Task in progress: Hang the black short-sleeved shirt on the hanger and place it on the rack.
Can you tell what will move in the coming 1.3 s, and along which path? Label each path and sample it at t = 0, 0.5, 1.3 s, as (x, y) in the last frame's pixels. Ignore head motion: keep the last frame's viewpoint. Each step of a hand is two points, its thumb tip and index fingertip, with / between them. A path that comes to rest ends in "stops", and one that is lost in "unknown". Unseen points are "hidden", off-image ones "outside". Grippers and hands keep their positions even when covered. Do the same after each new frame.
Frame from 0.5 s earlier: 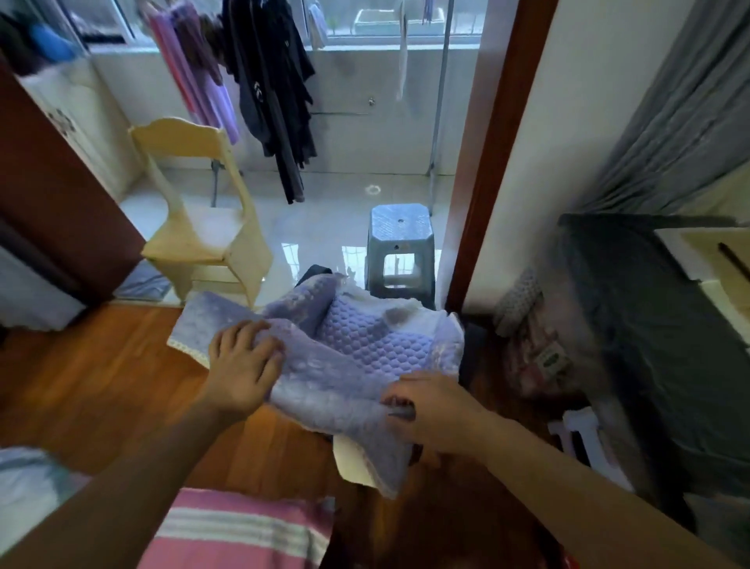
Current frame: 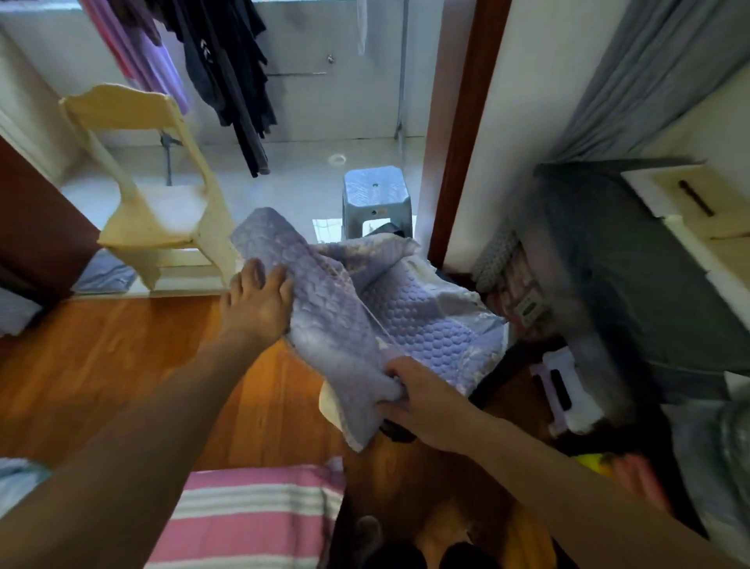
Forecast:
lavender quilted blanket: (369, 323) (420, 304) (448, 297)
black wheeled office chair: (404, 405) (432, 409) (451, 416)
left hand: (290, 282)/(283, 263) (388, 282)/(380, 252) (411, 276)/(383, 254)
right hand: (377, 404)/(381, 379) (429, 359)/(427, 335) (449, 355)/(455, 349)

